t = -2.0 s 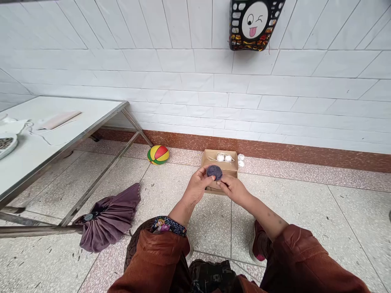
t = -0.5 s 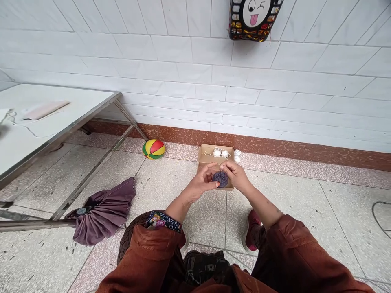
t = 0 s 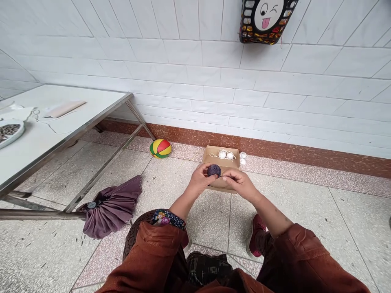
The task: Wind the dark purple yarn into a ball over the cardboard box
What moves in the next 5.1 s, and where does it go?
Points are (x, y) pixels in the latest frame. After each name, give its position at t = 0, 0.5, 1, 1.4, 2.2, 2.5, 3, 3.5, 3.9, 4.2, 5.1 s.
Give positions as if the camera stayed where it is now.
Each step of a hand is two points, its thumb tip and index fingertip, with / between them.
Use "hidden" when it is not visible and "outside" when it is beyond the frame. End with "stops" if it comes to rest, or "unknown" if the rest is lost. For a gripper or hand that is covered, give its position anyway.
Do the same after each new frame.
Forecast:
dark purple yarn ball: (214, 171) (214, 170) (225, 180) (213, 163) (217, 168) (219, 177) (214, 169) (228, 181) (214, 171) (223, 180) (222, 182)
left hand: (219, 177)/(216, 166) (217, 175)/(214, 163) (224, 185)/(224, 164) (214, 165)/(212, 159) (220, 172)/(219, 162) (223, 182)/(219, 164) (219, 171)/(217, 163) (228, 185)/(230, 165) (219, 170)/(219, 168) (224, 178)/(228, 171) (225, 188)/(223, 167)
right hand: (222, 177)/(222, 180) (216, 179)/(217, 184) (226, 168)/(226, 173) (220, 181)/(219, 180) (221, 177)/(221, 182) (228, 171)/(228, 175) (221, 179)/(222, 184) (226, 170)/(227, 175) (220, 181)/(219, 184) (226, 173)/(226, 177) (226, 170)/(226, 174)

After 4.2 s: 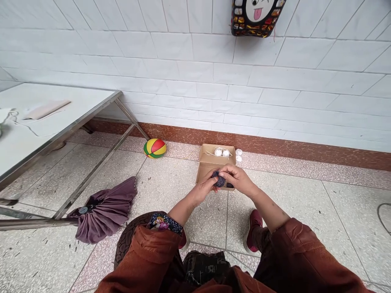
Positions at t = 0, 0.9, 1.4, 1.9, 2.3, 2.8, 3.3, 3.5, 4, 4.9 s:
dark purple yarn ball: (218, 179) (217, 182) (208, 172) (215, 181) (207, 176) (200, 170) (209, 175) stops
left hand: (219, 177)/(223, 169) (220, 187)/(217, 166) (213, 177)/(207, 165) (215, 189)/(217, 164) (205, 180)/(210, 165) (205, 177)/(201, 159) (212, 180)/(214, 169) stops
right hand: (220, 172)/(221, 176) (220, 169)/(221, 173) (214, 181)/(216, 185) (226, 162)/(225, 167) (217, 182)/(216, 185) (217, 188)/(211, 189) (215, 180)/(213, 184) (213, 185)/(213, 190) (213, 179)/(214, 185) (212, 186)/(213, 190)

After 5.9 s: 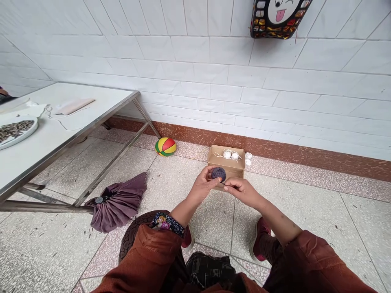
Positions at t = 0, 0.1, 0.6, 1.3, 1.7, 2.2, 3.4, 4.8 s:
dark purple yarn ball: (218, 174) (221, 178) (221, 176) (218, 176) (226, 180) (229, 187) (222, 175) (230, 194)
left hand: (223, 179)/(219, 168) (225, 186)/(220, 169) (224, 182)/(222, 171) (224, 183)/(217, 164) (228, 189)/(222, 161) (227, 196)/(226, 165) (224, 184)/(218, 160) (232, 202)/(230, 175)
right hand: (224, 187)/(226, 191) (228, 181)/(228, 186) (225, 185)/(227, 191) (224, 186)/(226, 192) (226, 180)/(227, 184) (227, 174)/(228, 179) (224, 181)/(224, 185) (233, 183)/(233, 188)

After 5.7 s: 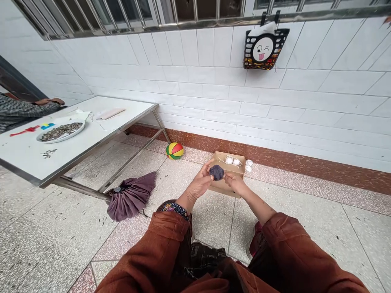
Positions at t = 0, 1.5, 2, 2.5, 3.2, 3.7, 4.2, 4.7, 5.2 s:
dark purple yarn ball: (216, 173) (213, 177) (213, 175) (218, 183) (213, 177) (216, 175) (224, 187) (212, 171) (220, 181)
left hand: (216, 178)/(216, 161) (216, 185)/(213, 164) (213, 179)/(210, 163) (217, 190)/(217, 168) (215, 184)/(212, 167) (216, 178)/(213, 165) (220, 190)/(224, 173) (212, 176)/(213, 167) (217, 186)/(220, 169)

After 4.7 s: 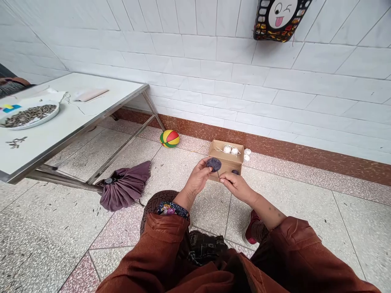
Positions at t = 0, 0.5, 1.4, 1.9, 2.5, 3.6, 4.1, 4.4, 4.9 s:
dark purple yarn ball: (213, 164) (222, 175) (218, 168) (226, 178) (224, 177) (226, 177) (215, 170) (219, 175) (216, 168)
left hand: (213, 169)/(213, 160) (219, 181)/(222, 162) (217, 172)/(215, 157) (224, 182)/(224, 164) (223, 178)/(223, 162) (226, 185)/(225, 165) (218, 175)/(215, 164) (223, 181)/(221, 168) (217, 174)/(215, 163)
right hand: (221, 179)/(219, 182) (227, 168)/(227, 173) (220, 178)/(220, 182) (226, 169)/(224, 173) (226, 166)/(227, 170) (226, 167)/(226, 172) (219, 179)/(219, 184) (228, 170)/(227, 175) (219, 176)/(219, 180)

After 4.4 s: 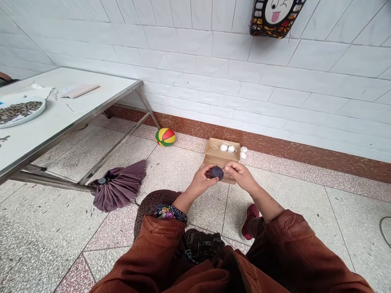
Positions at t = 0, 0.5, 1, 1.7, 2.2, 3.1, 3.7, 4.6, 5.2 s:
dark purple yarn ball: (216, 173) (212, 167) (222, 178) (221, 175) (216, 171) (223, 182) (214, 169) (221, 178) (215, 171)
left hand: (219, 179)/(218, 166) (214, 172)/(211, 161) (221, 185)/(220, 162) (220, 182)/(219, 160) (218, 179)/(214, 159) (222, 190)/(224, 166) (217, 175)/(210, 158) (220, 181)/(220, 162) (218, 177)/(212, 158)
right hand: (224, 168)/(224, 173) (216, 175)/(216, 178) (223, 166)/(222, 170) (223, 167)/(222, 172) (223, 174)/(223, 178) (233, 159)/(231, 164) (217, 182)/(217, 186) (226, 165)/(225, 170) (220, 175)/(219, 177)

